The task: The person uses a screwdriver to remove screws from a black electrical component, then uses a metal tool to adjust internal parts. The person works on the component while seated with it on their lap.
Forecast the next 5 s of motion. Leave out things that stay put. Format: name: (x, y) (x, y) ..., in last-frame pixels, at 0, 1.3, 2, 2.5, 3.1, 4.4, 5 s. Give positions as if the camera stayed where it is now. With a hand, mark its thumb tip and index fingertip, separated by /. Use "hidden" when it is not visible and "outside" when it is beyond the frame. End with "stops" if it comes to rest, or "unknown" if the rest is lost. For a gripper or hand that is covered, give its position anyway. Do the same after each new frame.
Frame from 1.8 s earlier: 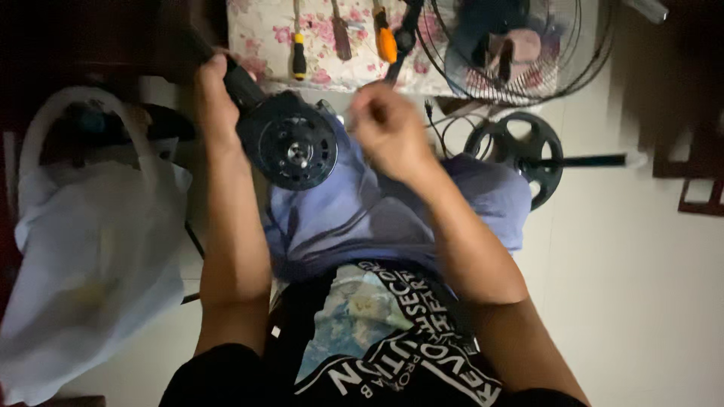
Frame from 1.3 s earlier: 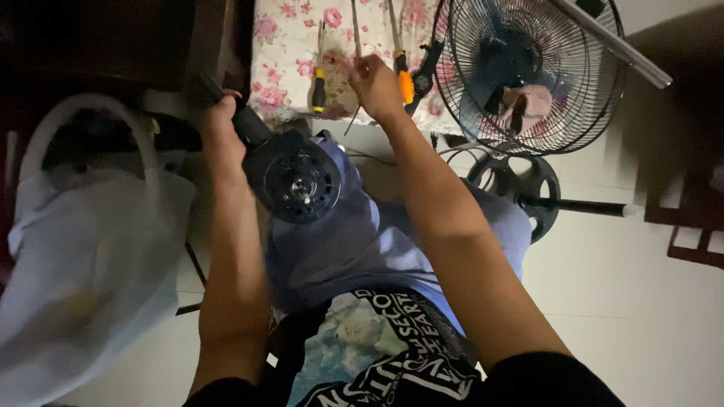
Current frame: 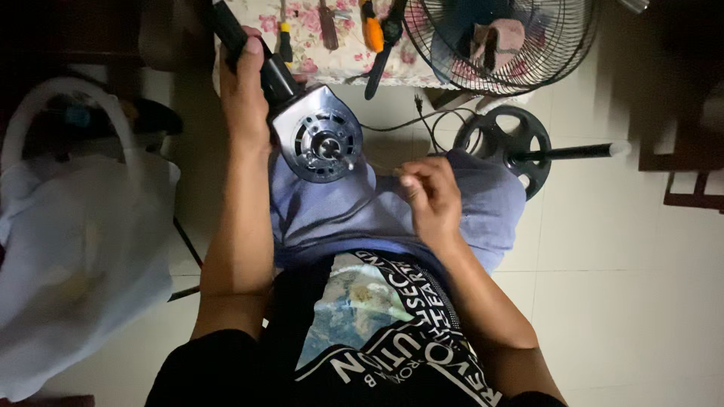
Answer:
black fan motor housing with neck: (313, 130) (320, 131) (319, 134) (327, 136) (334, 120) (330, 125) (329, 126)
thin metal tool: (387, 173) (360, 175) (353, 174) (361, 176) hidden (378, 169) (361, 165)
left hand: (252, 48)/(254, 39) (270, 53)/(266, 43) (273, 50)/(268, 41) (281, 59)/(271, 45) (286, 40)/(278, 34) (275, 49)/(270, 39) (276, 51)/(275, 46)
right hand: (405, 176)/(407, 167) (374, 194)/(372, 181) (368, 183)/(368, 186) (368, 183)/(380, 188) (380, 184)/(370, 154) (390, 193)/(383, 167) (377, 188)/(369, 171)

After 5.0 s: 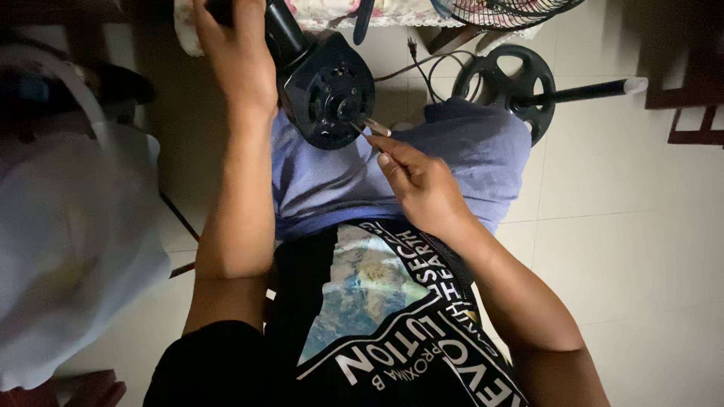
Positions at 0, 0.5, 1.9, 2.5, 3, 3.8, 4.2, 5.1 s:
thin metal tool: (363, 133) (366, 136) (367, 132) (365, 129) (372, 133) (375, 124) (369, 122) (371, 131)
left hand: outside outside outside outside outside outside outside/(236, 5) (247, 6)/outside
right hand: (383, 159)/(372, 140) (384, 157)/(374, 128) (385, 147)/(382, 144) (397, 160)/(383, 126) (393, 157)/(377, 135) (391, 148)/(389, 122) (393, 149)/(385, 129) (389, 149)/(379, 142)

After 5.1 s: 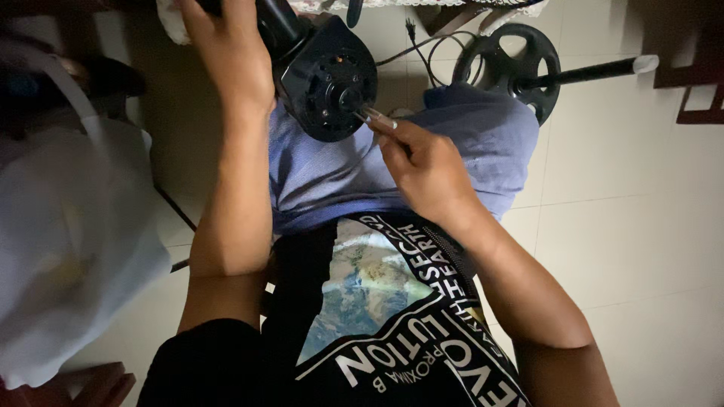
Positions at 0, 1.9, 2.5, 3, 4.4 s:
thin metal tool: (366, 121) (386, 96) (401, 134) (391, 132) (378, 136)
right hand: (385, 140)/(376, 132) (404, 121)/(397, 93) (412, 160)/(413, 136) (401, 149)/(397, 136) (394, 163)/(399, 146)

